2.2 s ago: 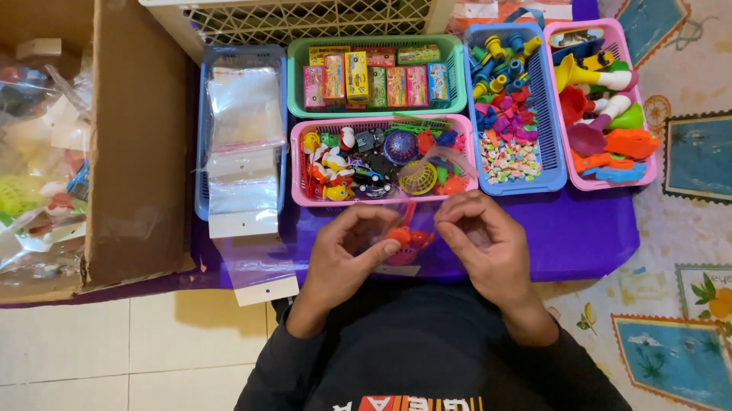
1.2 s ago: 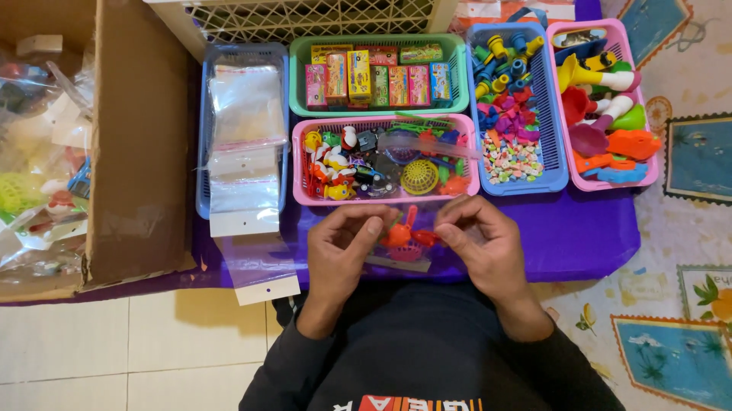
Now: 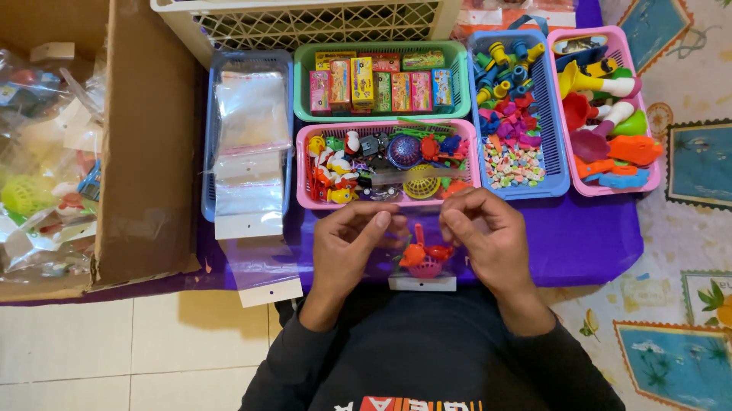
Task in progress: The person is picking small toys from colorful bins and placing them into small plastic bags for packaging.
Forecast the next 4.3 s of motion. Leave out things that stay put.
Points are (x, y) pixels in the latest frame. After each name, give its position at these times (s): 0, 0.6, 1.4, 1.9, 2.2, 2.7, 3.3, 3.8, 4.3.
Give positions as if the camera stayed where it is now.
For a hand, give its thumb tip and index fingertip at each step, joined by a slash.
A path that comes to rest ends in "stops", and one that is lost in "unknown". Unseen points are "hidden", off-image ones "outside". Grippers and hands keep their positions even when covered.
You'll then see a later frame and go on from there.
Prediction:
clear plastic bag with pink and orange toys: (422, 242) (442, 250) (478, 267) (471, 269) (468, 272) stops
left hand: (390, 215)/(396, 206) (427, 217)/(429, 208) (483, 238)/(479, 226) (476, 241)/(472, 238) (471, 244)/(475, 236) (470, 247)/(473, 242) (469, 251)/(468, 245) stops
right hand: (446, 212)/(447, 220) (488, 231)/(485, 231) (522, 254)/(534, 245) (514, 243)/(517, 240) (480, 226)/(475, 220) (475, 220)/(473, 219) (485, 215)/(486, 216) (476, 220)/(474, 216) (473, 217)/(475, 217)

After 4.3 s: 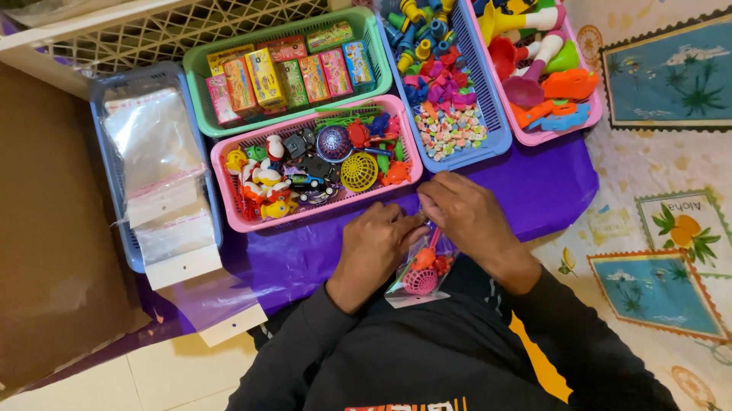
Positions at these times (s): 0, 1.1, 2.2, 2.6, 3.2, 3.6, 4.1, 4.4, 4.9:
clear plastic bag with pink and orange toys: (426, 257) (433, 253) (433, 253) (433, 251) (433, 251) (434, 250) (438, 247) (468, 253) (470, 246)
thin clear adhesive backing strip: hidden (485, 188) outside hidden hidden hidden hidden hidden hidden
left hand: (423, 231)/(420, 226) (428, 230)/(425, 217) (426, 232)/(422, 215) (427, 233)/(421, 213) (426, 232)/(420, 213) (428, 227)/(425, 215) (428, 220)/(440, 204) (457, 252)/(452, 207) (452, 221)/(451, 214)
right hand: (420, 196)/(422, 195) (526, 170)/(527, 164) outside outside outside (485, 158)/(484, 176) (483, 216)/(481, 198) (507, 236)/(500, 230) (511, 224)/(502, 216)

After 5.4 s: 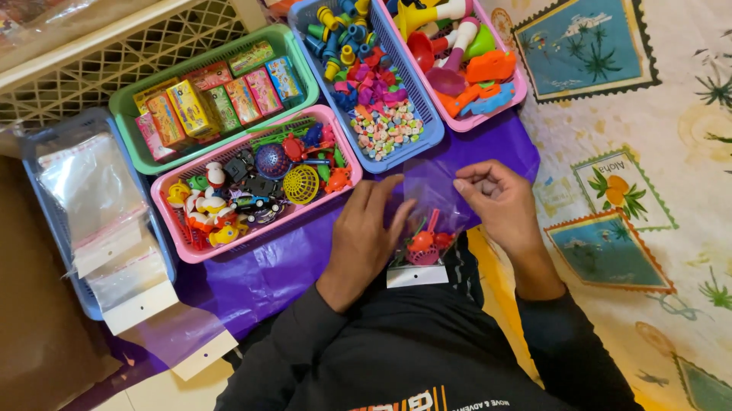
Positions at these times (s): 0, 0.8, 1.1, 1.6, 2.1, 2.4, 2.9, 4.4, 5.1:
clear plastic bag with pink and orange toys: (426, 228) (418, 239) stops
left hand: (412, 201)/(400, 177) (407, 241)/(381, 194) (410, 220)/(415, 206) (408, 213)/(412, 203) (399, 208)/(409, 199) (404, 197)/(410, 183) (397, 192)/(403, 187) (392, 216)/(398, 195) (384, 222)/(400, 191)
right hand: (458, 183)/(461, 171) (445, 197)/(448, 178) (446, 193)/(447, 174) (451, 190)/(451, 173) (454, 185)/(450, 178) (452, 189)/(448, 183) (453, 195)/(447, 190) (460, 208)/(448, 202) (451, 196)/(422, 199)

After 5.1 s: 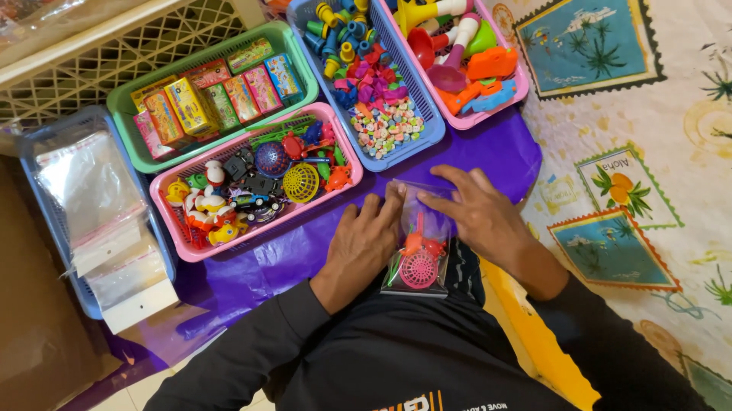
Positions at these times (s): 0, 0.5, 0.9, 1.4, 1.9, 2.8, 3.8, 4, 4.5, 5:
clear plastic bag with pink and orange toys: (419, 240) (420, 240) (421, 240) (421, 240) (423, 239) (424, 239) (316, 239) (298, 255) (202, 315) (112, 385)
left hand: (386, 220)/(402, 188) (386, 222)/(400, 189) (386, 221)/(401, 187) (387, 222)/(405, 189) (386, 221)/(401, 189) (385, 218)/(399, 188) (303, 235)/(302, 219) (288, 244)/(283, 239) (170, 303)/(191, 299) (78, 372)/(90, 373)
right hand: (453, 194)/(424, 197) (477, 195)/(444, 201) (467, 192)/(431, 198) (494, 188)/(454, 189) (470, 197)/(430, 197) (439, 190)/(442, 174) (331, 213)/(331, 216) (297, 232)/(301, 235) (219, 293)/(223, 279) (113, 351)/(131, 348)

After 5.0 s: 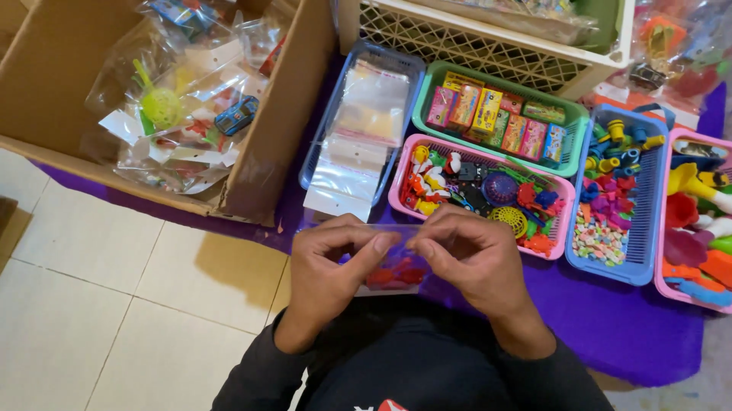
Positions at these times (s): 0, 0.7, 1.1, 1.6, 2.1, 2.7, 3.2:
clear plastic bag with pink and orange toys: (393, 260) (386, 252) (393, 252) (401, 257) (334, 212) (178, 155) (122, 64)
left hand: (393, 236)/(395, 242) (361, 214)/(378, 232) (361, 215)/(381, 227) (399, 280)/(397, 248) (325, 243)/(282, 183) (172, 205)/(195, 213) (173, 192)/(202, 205)
right hand: (414, 241)/(412, 246) (419, 221)/(404, 230) (422, 226)/(403, 229) (432, 217)/(413, 217) (356, 244)/(363, 209) (223, 173)/(214, 102) (139, 78)/(148, 37)

